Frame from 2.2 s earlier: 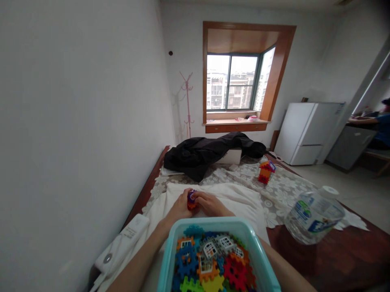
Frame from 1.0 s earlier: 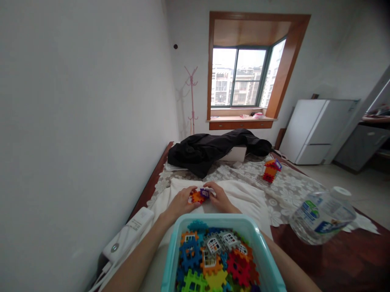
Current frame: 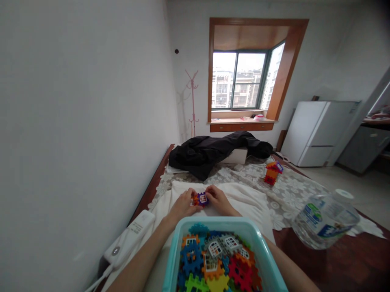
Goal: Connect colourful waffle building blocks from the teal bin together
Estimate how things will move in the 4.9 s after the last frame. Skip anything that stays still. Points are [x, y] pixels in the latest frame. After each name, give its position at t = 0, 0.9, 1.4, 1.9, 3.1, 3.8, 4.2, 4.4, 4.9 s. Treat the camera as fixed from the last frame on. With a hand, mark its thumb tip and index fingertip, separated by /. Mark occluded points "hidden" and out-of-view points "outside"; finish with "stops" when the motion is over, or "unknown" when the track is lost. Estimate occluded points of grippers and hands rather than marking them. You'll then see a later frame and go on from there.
right hand: [207, 194]/[206, 193] [206, 205]/[201, 199] [206, 202]/[205, 197] unknown

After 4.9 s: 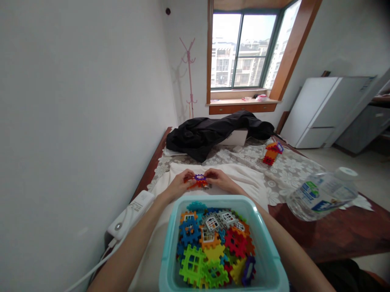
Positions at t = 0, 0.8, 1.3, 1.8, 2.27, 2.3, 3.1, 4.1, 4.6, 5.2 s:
purple and red waffle block assembly: [200, 178] [200, 173] [199, 174] [200, 172] [199, 174] [199, 174] [200, 173] [199, 173] [200, 172] [206, 167]
left hand: [198, 182]/[195, 178] [194, 170]/[195, 170] [195, 169]/[195, 171] [196, 169]/[196, 171] [194, 171]/[194, 172] [195, 171]/[194, 173] [195, 170]/[196, 171] [194, 169]/[195, 168] [196, 169]/[197, 169] [190, 189]/[194, 182]
right hand: [205, 181]/[205, 179] [203, 173]/[204, 172] [203, 174]/[205, 173] [204, 173]/[205, 172] [202, 176]/[203, 175] [202, 176]/[203, 175] [203, 174]/[204, 174] [201, 178]/[201, 175] [203, 177]/[204, 175] [209, 170]/[211, 169]

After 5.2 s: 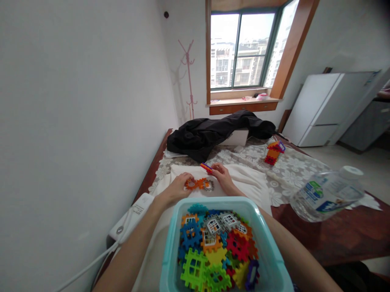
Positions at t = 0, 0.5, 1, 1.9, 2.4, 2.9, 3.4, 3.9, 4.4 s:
purple and red waffle block assembly: [207, 168] [205, 170] [202, 170] [201, 172] stops
orange waffle block with white window: [191, 184] [191, 173] [198, 175] [198, 177] [198, 176] [198, 176] [199, 176] [200, 177] [201, 179]
left hand: [191, 191]/[195, 183] [189, 169]/[189, 171] [197, 178]/[195, 169] [201, 181]/[199, 170] [201, 180]/[197, 166] [200, 177]/[197, 167] [199, 176]/[196, 168] [197, 171]/[196, 171] [197, 171]/[197, 170]
right hand: [210, 171]/[212, 170] [209, 172]/[210, 171] [207, 175]/[208, 172] [206, 178]/[204, 174] stops

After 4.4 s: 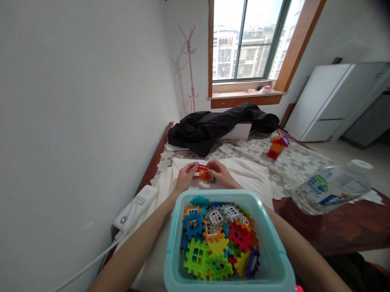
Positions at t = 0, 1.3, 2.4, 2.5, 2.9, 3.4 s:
left hand: [199, 164]/[199, 164] [194, 166]/[194, 171] [194, 165]/[193, 171] [194, 165]/[193, 171] [196, 165]/[195, 173] [196, 165]/[197, 168]
right hand: [205, 171]/[207, 169] [204, 174]/[205, 173] [203, 177]/[204, 173] [204, 176]/[204, 173] [203, 177]/[203, 177] [204, 173]/[206, 173]

